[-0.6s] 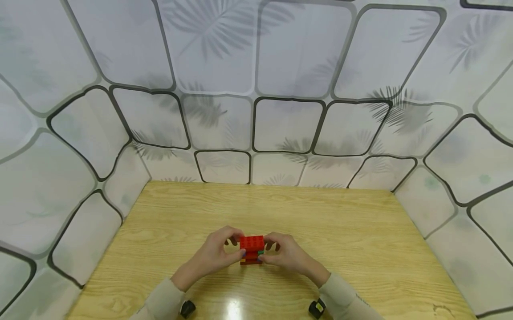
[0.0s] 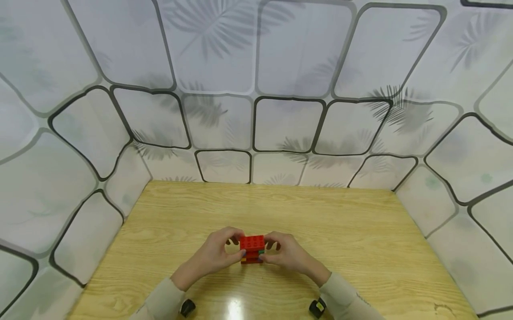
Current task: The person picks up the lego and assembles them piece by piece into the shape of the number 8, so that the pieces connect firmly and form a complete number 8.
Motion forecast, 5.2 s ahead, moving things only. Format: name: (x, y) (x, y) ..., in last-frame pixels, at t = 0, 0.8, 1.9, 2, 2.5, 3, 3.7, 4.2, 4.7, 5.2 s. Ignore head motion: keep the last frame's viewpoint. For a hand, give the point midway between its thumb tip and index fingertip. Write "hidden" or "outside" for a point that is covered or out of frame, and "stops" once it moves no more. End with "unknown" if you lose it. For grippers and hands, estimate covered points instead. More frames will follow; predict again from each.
red lego figure-8 assembly: (252, 249) (253, 249) (253, 249) (253, 249) (253, 249) (253, 249) (254, 247) (257, 237) (259, 232) (260, 227)
left hand: (246, 245) (246, 245) (246, 246) (246, 246) (246, 246) (246, 246) (247, 245) (250, 229) (253, 219) (253, 214)
right hand: (258, 250) (258, 245) (259, 246) (259, 246) (258, 247) (258, 247) (259, 242) (263, 229) (266, 220) (267, 214)

